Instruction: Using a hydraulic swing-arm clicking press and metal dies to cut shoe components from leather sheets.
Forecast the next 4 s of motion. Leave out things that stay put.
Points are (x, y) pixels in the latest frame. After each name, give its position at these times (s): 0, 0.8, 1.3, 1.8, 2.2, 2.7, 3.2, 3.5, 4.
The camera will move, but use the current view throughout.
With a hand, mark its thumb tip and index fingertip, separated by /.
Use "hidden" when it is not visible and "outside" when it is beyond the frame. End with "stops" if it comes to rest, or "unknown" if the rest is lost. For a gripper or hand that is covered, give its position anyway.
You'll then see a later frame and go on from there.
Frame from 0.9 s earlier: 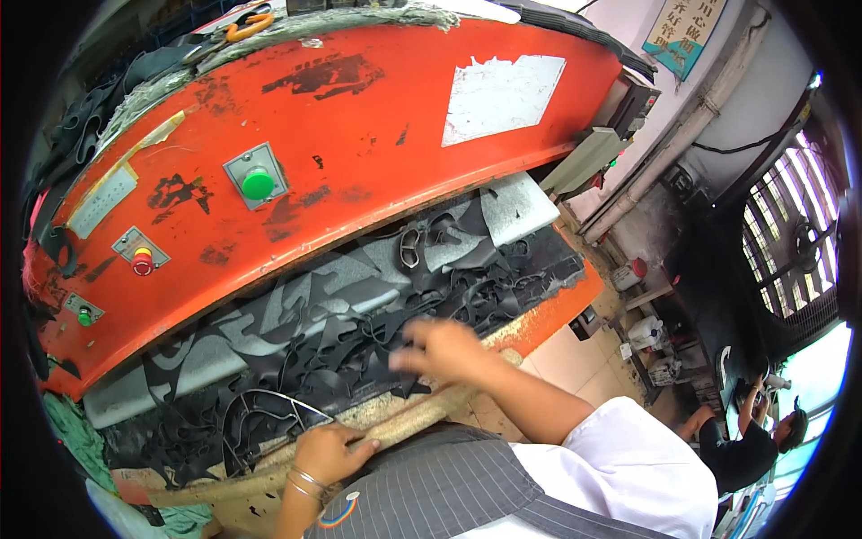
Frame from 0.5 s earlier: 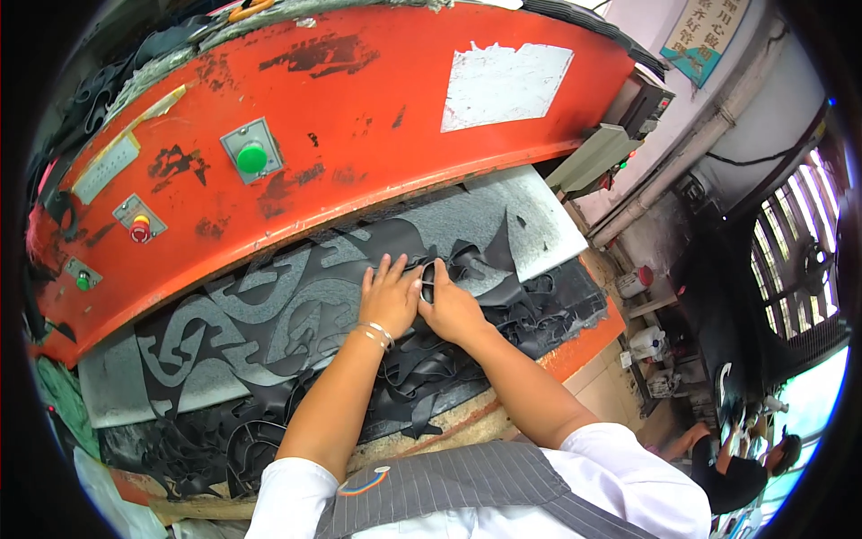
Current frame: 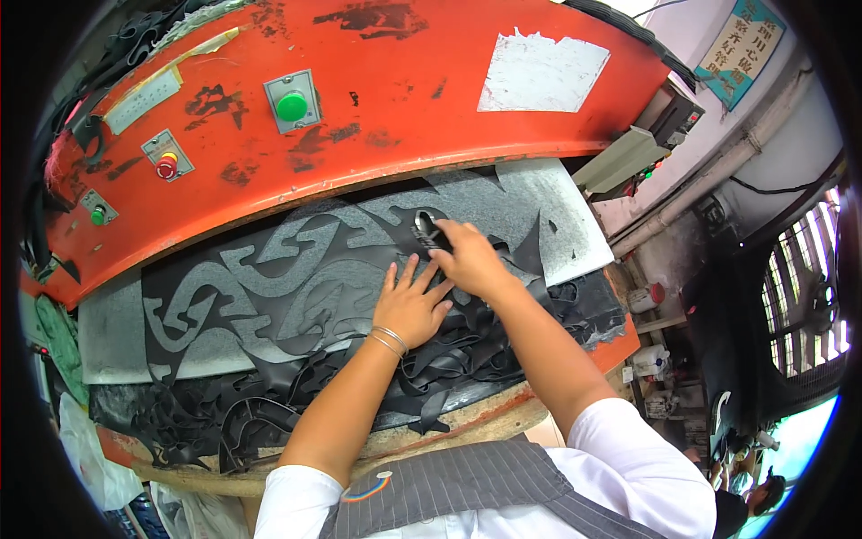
small metal cutting die: (430, 230) (424, 258) (424, 258) (424, 258) (415, 223) (431, 220) (439, 229) (443, 234) (450, 242)
left hand: (447, 303)/(451, 278) (180, 275)/(163, 266) (256, 383)/(248, 371) (384, 448)/(380, 438) (384, 462)/(380, 464) (341, 454)/(348, 455) (119, 266)/(97, 265) (195, 357)/(184, 343) (373, 465)/(364, 455)
right hand: (441, 252)/(446, 223) (413, 246)/(429, 197) (389, 391)/(403, 365) (407, 431)/(412, 404) (409, 233)/(433, 230) (435, 242)/(451, 221) (333, 164)/(361, 134) (425, 190)/(448, 186) (449, 233)/(479, 220)

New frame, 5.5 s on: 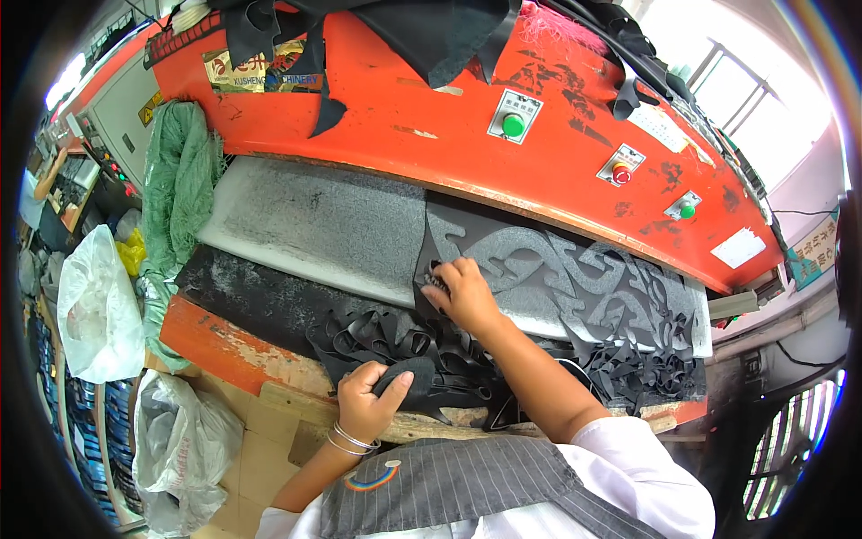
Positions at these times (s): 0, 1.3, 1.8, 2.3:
small metal cutting die: (438, 279) hidden (432, 265) (445, 242)
cut black leather pieces: (408, 377) (449, 356) (420, 405) (388, 387)
left hand: (407, 378)/(393, 386) (462, 360)/(441, 357) (430, 402)/(415, 405) (410, 388)/(405, 388)
right hand: (425, 298)/(435, 277) (696, 287)/(711, 283) (447, 270)/(456, 265) (419, 254)/(435, 247)

